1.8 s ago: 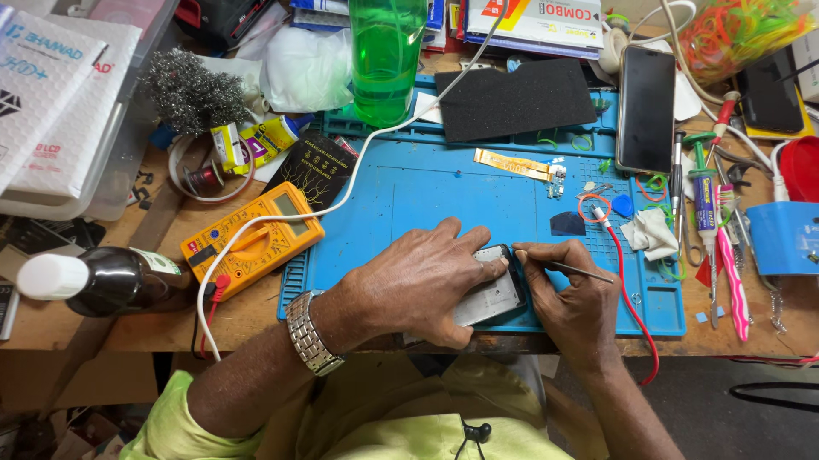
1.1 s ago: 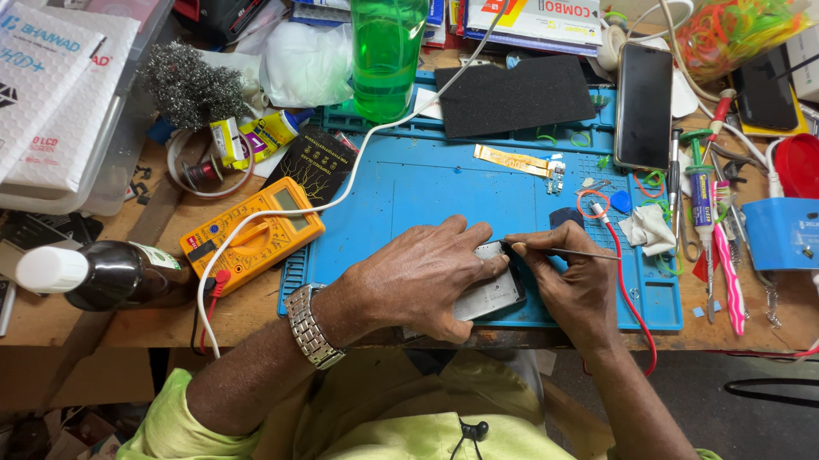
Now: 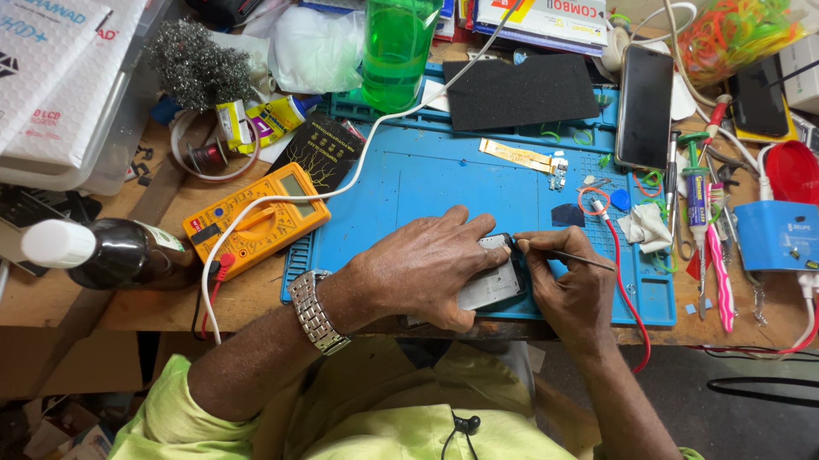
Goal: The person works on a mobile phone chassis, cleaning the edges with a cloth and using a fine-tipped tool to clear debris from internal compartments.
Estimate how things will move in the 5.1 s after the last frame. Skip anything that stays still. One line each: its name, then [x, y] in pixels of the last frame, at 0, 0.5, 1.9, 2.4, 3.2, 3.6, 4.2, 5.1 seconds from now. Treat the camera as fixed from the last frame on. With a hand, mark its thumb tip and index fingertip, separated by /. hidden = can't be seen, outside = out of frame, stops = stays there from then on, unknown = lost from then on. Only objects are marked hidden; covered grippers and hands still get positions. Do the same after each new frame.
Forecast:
thin metal fine-tipped tool: [563, 254] [564, 255] [561, 264] [565, 268] [561, 264] [557, 268] [659, 222] hidden
crumpled white cloth: [645, 226] [645, 226] [645, 226] [645, 226] [645, 226] [645, 226] [645, 226] [537, 237]
left hand: [475, 328]/[496, 257] [466, 316]/[475, 271] [460, 317]/[478, 273] [459, 315]/[478, 271] [459, 315]/[480, 270] [458, 313]/[481, 269] [458, 311]/[500, 264] [465, 309]/[498, 262]
right hand: [525, 246]/[535, 246] [522, 245]/[534, 248] [526, 254]/[536, 254] [528, 256]/[539, 258] [529, 252]/[537, 254] [528, 253]/[533, 252] [633, 236]/[646, 215] [529, 247]/[532, 244]

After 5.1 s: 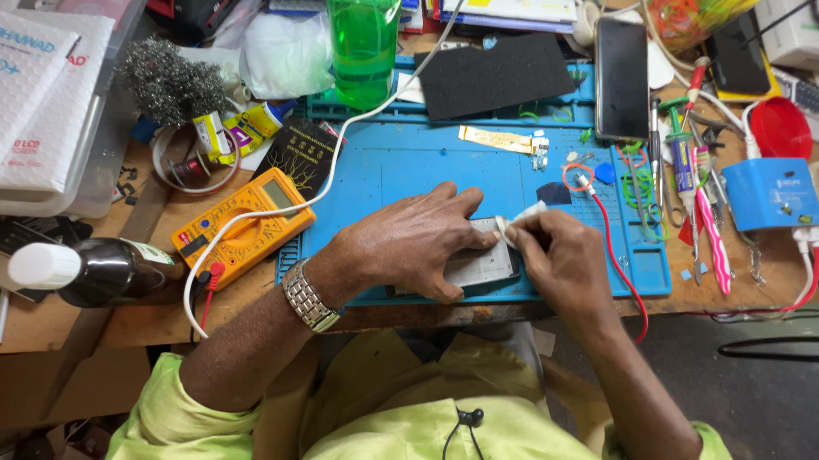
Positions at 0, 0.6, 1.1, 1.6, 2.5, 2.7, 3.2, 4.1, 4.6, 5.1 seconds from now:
crumpled white cloth: [520, 221] [518, 216] [511, 241] [501, 229] [502, 229] [536, 232] [502, 238] [497, 227] [508, 235] [517, 254]
right hand: [513, 232]/[516, 228] [510, 230]/[506, 221] [517, 243]/[513, 217] [510, 228]/[517, 231] [515, 227]/[520, 225] [539, 229]/[543, 228] [507, 222]/[512, 219] [494, 222]/[489, 214] [514, 228]/[518, 228] [509, 230]/[519, 232]

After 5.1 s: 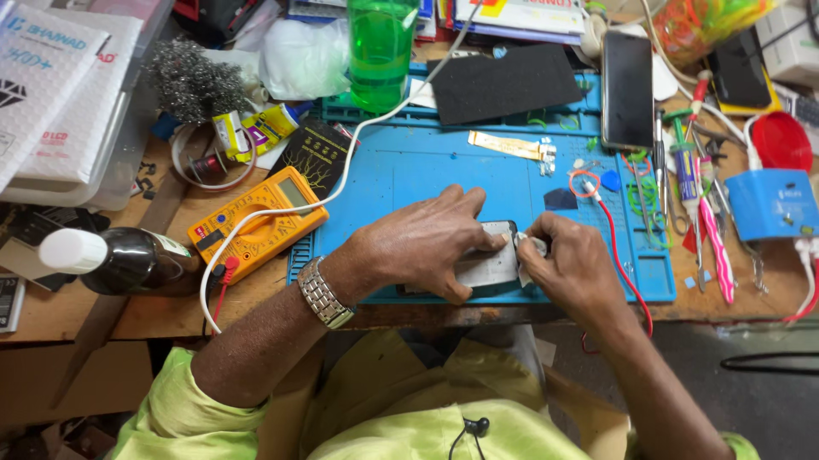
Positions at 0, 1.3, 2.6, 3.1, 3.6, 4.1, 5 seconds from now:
thin metal fine-tipped tool: [642, 194] [642, 194] [642, 194] [642, 194] [642, 194] [710, 188] [575, 239]
crumpled white cloth: [529, 253] [527, 249] [698, 207] [692, 231] stops
left hand: [461, 294]/[496, 246] [461, 289]/[487, 247] [468, 286]/[519, 237] [469, 288]/[520, 236] [468, 285]/[516, 235] [465, 285]/[506, 231] [463, 285]/[501, 224]
right hand: [521, 229]/[530, 232] [522, 224]/[531, 223] [716, 225]/[694, 188] [697, 209]/[699, 213] [696, 205]/[687, 187] [685, 187]/[688, 185] [535, 230]/[536, 221]

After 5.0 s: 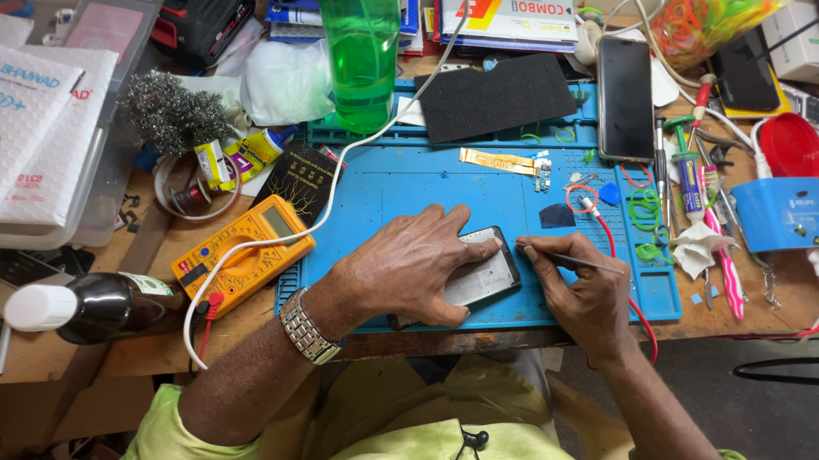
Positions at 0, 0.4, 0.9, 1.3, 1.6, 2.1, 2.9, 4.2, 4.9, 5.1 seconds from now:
silver and black phone chassis: [456, 279] [455, 277] [454, 278] [453, 278] [452, 279] [452, 278] [447, 274] stops
thin metal fine-tipped tool: [571, 261] [565, 264] [558, 260] [555, 258] [550, 254] [546, 249] [542, 234] [540, 235] stops
left hand: [456, 313]/[493, 248] [456, 310]/[484, 250] [456, 312]/[482, 250] [454, 312]/[474, 258] [455, 311]/[462, 260] [454, 311]/[465, 262] [451, 309]/[465, 263] [443, 308]/[465, 262] stops
right hand: [530, 253]/[530, 244] [523, 255]/[527, 247] [521, 251]/[525, 246] [517, 250]/[521, 245] [516, 247]/[520, 242] [518, 245]/[518, 238] [513, 235]/[514, 228] [509, 231]/[506, 225] stops

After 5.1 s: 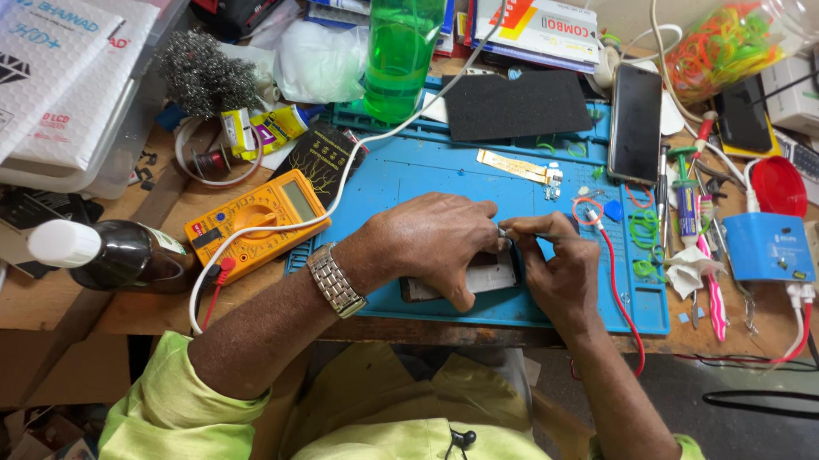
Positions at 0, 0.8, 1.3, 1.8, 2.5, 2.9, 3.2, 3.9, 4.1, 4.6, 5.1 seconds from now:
silver and black phone chassis: [461, 266] [462, 265] [469, 281] [453, 289] [454, 289] [456, 290] [456, 287] [454, 289] [458, 287] [460, 293] [455, 287]
thin metal fine-tipped tool: [554, 236] [560, 237] [551, 261] [534, 270] [523, 270] [543, 236] [539, 235] [517, 266] [525, 259] [492, 292] [463, 310]
left hand: [458, 298]/[483, 257] [458, 300]/[483, 259] [471, 327]/[483, 255] [449, 342]/[447, 284] [448, 343]/[446, 283] [447, 342]/[446, 282] [447, 343]/[445, 282] [446, 344]/[445, 281] [447, 353]/[433, 286] [431, 357]/[391, 288] [427, 359]/[386, 275]
right hand: [521, 233]/[521, 229] [524, 240]/[521, 232] [514, 253]/[517, 241] [488, 267]/[488, 254] [497, 247]/[496, 239] [504, 238]/[504, 230] [498, 242]/[497, 235] [484, 256]/[484, 247] [486, 252]/[490, 244] [446, 278]/[445, 269] [425, 308]/[425, 299]

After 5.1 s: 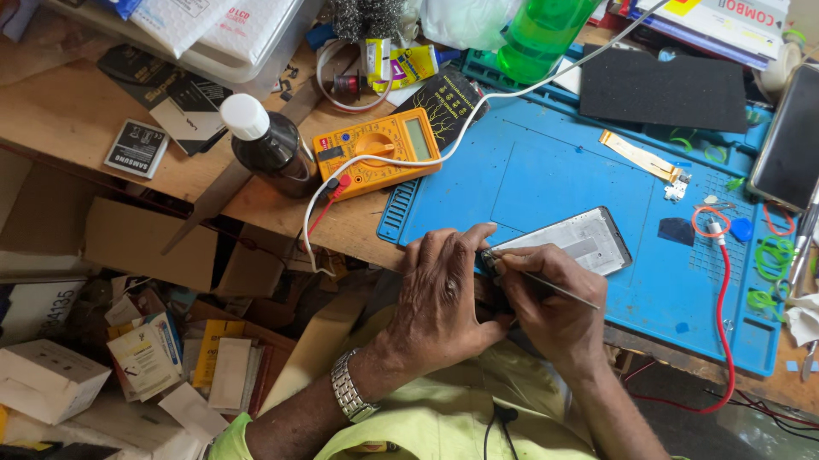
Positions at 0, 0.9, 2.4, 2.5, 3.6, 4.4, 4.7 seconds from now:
thin metal fine-tipped tool: [548, 284] [560, 287] [553, 288] [553, 288] [554, 262] [557, 262] [612, 257]
right hand: [507, 273]/[511, 264] [515, 276]/[516, 268] [512, 268]/[515, 259] [513, 267]/[518, 260] [510, 260]/[513, 254] [512, 262]/[516, 254] [578, 261]/[583, 237]

